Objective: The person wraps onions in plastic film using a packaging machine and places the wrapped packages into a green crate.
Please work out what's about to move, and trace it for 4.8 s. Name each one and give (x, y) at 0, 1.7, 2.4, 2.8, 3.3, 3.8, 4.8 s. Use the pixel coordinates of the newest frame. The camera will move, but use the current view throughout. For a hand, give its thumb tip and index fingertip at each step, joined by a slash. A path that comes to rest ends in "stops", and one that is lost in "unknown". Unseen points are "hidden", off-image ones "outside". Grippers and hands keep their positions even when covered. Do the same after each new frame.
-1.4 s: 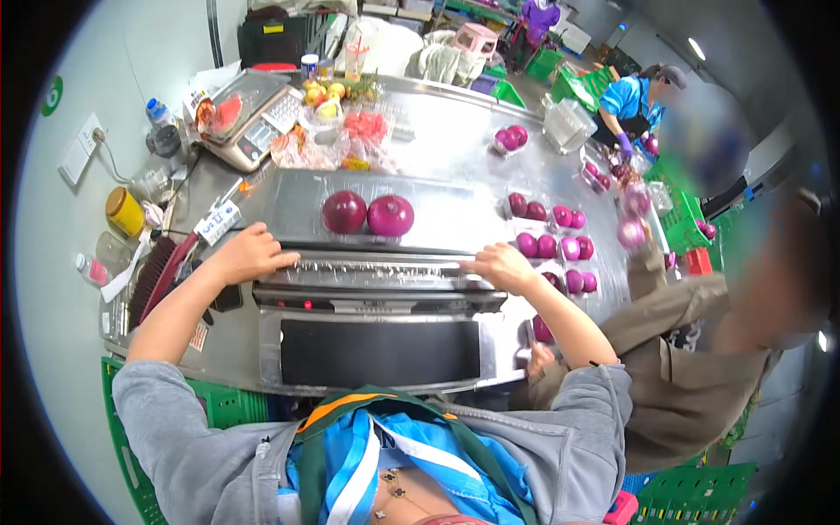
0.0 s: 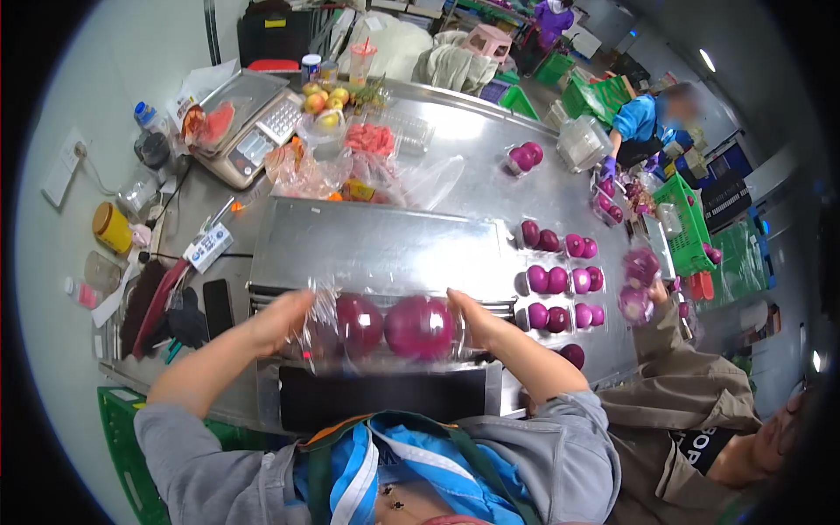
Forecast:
clear tray of two red onions: (387, 328) (348, 506) (188, 520) (191, 503) (214, 488) (215, 479) (215, 479)
clear plastic wrapping film: hidden hidden (335, 360) (335, 360) (335, 360) (352, 350) (392, 324)
left hand: (312, 290)/(334, 303) (326, 504)/(342, 491) (164, 522)/(166, 498) (172, 499)/(178, 479) (189, 492)/(196, 480) (178, 481)/(170, 470) (254, 302)/(267, 299)
right hand: (444, 286)/(420, 305) (377, 521)/(345, 472) (196, 524)/(177, 490) outside/(180, 491) (224, 463)/(216, 447) (342, 422)/(341, 408) (505, 338)/(505, 341)

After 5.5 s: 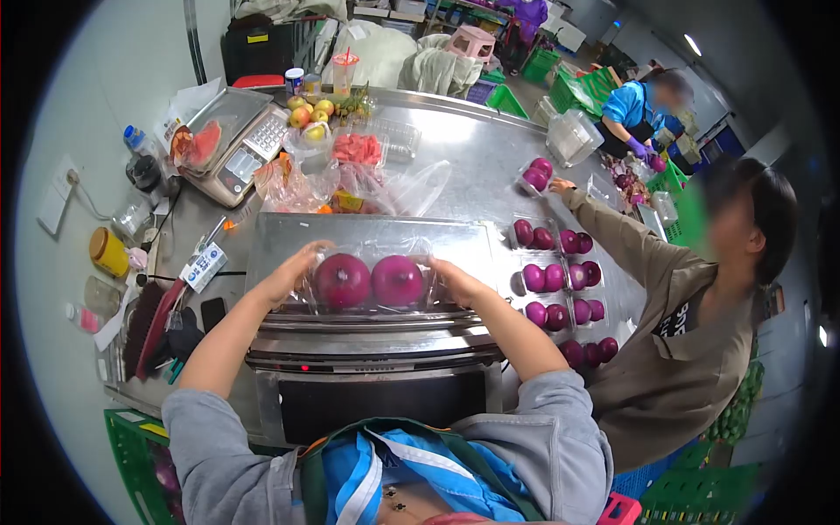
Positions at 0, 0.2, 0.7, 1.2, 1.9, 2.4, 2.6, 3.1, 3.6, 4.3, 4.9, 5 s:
clear tray of two red onions: (370, 281) (376, 328) (383, 407) (383, 455) (330, 482) outside outside hidden hidden hidden hidden hidden
clear tray of two red onions: hidden hidden hidden hidden hidden hidden hidden (363, 268) (363, 268) (363, 268) (368, 281) (376, 371)
clear plastic wrapping film: (370, 269) (373, 289) (380, 338) (380, 338) hidden hidden hidden hidden (377, 331) (366, 207) (368, 273) (369, 284)
left hand: (314, 254)/(331, 253) (305, 297)/(333, 309) (310, 418)/(319, 430) (336, 453)/(342, 451) (258, 496)/(290, 476) outside outside (199, 491)/(196, 486) (270, 339)/(285, 332) (288, 171)/(298, 176) (304, 266)/(317, 264) (302, 349)/(322, 361)
right hand: (428, 259)/(409, 261) (440, 290)/(418, 315) (452, 403)/(438, 409) (417, 447)/(407, 450) (333, 494)/(314, 456) outside/(189, 517) (222, 501)/(214, 493) (316, 447)/(309, 435) (486, 339)/(469, 327) (448, 180)/(437, 180) (424, 249)/(406, 261) (430, 325)/(415, 336)

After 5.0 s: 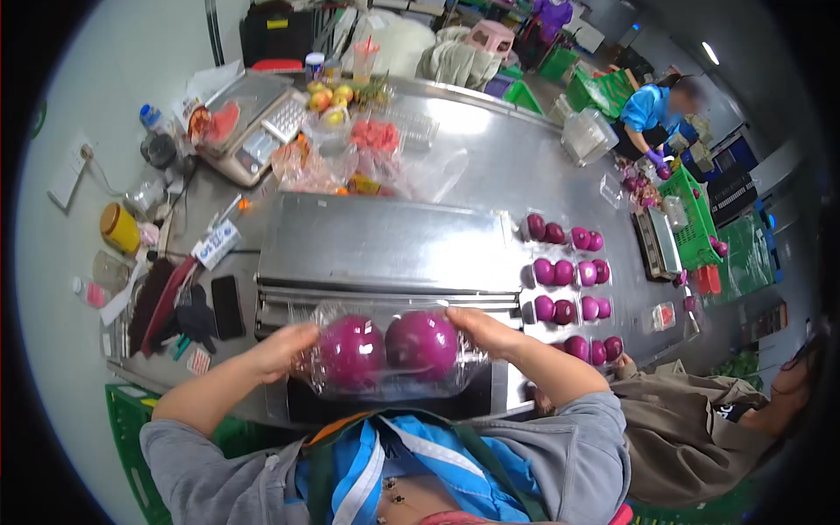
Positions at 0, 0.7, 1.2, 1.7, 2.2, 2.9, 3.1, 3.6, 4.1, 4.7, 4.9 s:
clear tray of two red onions: (387, 350) (383, 440) (382, 459) (293, 472) outside outside outside hidden hidden hidden hidden
clear plastic wrapping film: (384, 265) (386, 319) (386, 319) (386, 319) (386, 319) (386, 319) (386, 319) (386, 319) (388, 318) (400, 314) (406, 191)
left hand: (316, 324)/(334, 338) (282, 425)/(288, 445) (372, 451)/(381, 440) (226, 488)/(258, 467) outside outside outside (328, 419)/(328, 413) (270, 320)/(285, 311) (275, 303)/(281, 302) (285, 144)/(301, 137)
right hand: (444, 307)/(427, 318) (477, 416)/(475, 428) (420, 462)/(405, 458) (314, 482)/(298, 441) (242, 492)/(226, 475) (289, 450)/(284, 436) (290, 448)/(283, 436) (353, 438)/(346, 423) (490, 340)/(486, 332) (523, 315)/(520, 316) (522, 165)/(507, 161)

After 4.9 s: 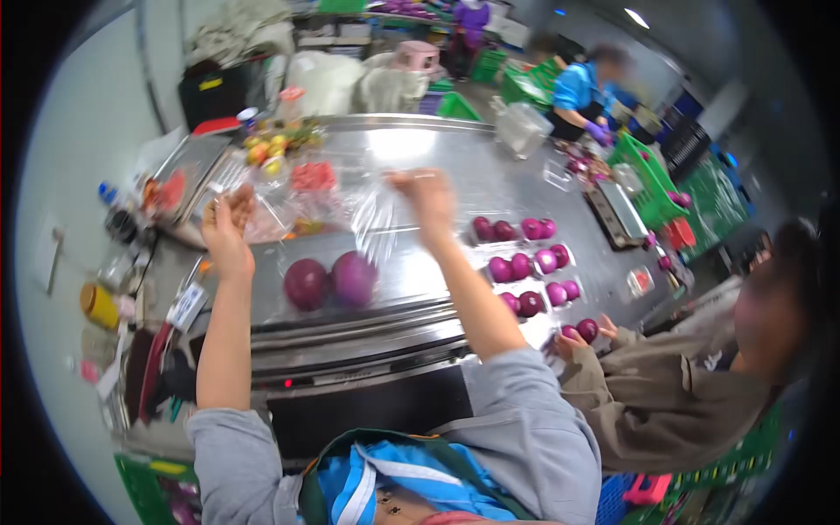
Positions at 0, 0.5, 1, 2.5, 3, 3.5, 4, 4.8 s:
clear tray of two red onions: (329, 282) (333, 291) (354, 415) (270, 501) outside outside hidden hidden
clear plastic wrapping film: (328, 223) (331, 286) (349, 348) (349, 348) (349, 348) (349, 348) (349, 348) (336, 340)
left hand: (216, 204)/(227, 196) (289, 276)/(305, 267) (295, 406)/(311, 420) outside/(244, 496) unknown
right hand: (422, 174)/(409, 174) (378, 257)/(363, 262) (395, 379)/(381, 398) (279, 517)/(260, 477) outside (262, 519)/(248, 508) (373, 411)/(368, 401) (459, 326)/(458, 332)

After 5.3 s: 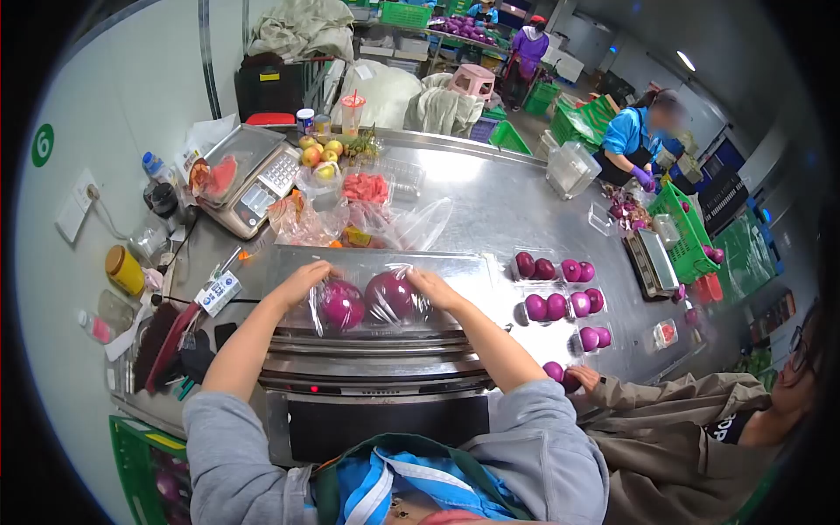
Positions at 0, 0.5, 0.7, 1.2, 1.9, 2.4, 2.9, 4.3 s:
clear tray of two red onions: (367, 301) (377, 410) (376, 422) (378, 474) (346, 517) (163, 486) (148, 451) hidden
clear tray of two red onions: (595, 337) (595, 337) (595, 337) (595, 337) (595, 337) (595, 337) (595, 337) (378, 301)
clear plastic wrapping film: (367, 291) (377, 343) (383, 368) (383, 368) hidden hidden hidden (377, 291)
left hand: (326, 268)/(337, 265) (316, 383)/(337, 401) (319, 421)/(327, 434) (299, 472)/(301, 490) outside/(339, 515) (142, 497)/(148, 477) (130, 452)/(127, 459) (336, 271)/(343, 269)
right hand: (407, 271)/(395, 270) (426, 366)/(411, 385) (431, 394)/(411, 410) (458, 468)/(463, 482) outside/(358, 490) outside/(196, 505) (300, 477)/(295, 463) (413, 273)/(406, 269)

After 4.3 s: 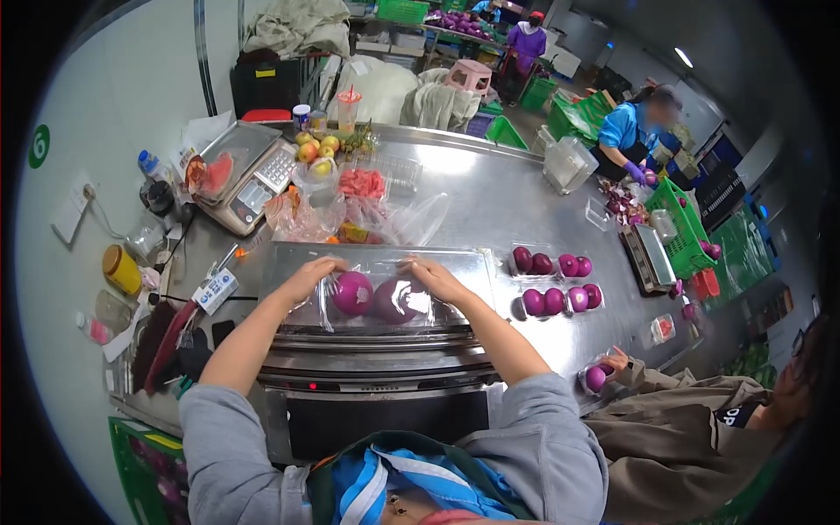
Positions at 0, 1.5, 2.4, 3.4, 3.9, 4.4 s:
clear tray of two red onions: (375, 297) (390, 452) (173, 507) hidden hidden hidden
clear plastic wrapping film: (375, 286) (375, 350) (375, 350) (375, 350) (377, 353) (370, 255)
left hand: (333, 267)/(341, 265) (371, 496)/(378, 481) (151, 524)/(156, 504) (217, 410)/(217, 399) (299, 352)/(318, 347) (248, 204)/(263, 198)
right hand: (411, 268)/(405, 264) (436, 464)/(419, 463) outside/(193, 514) (356, 430)/(349, 417) (460, 352)/(441, 345) (490, 213)/(472, 211)

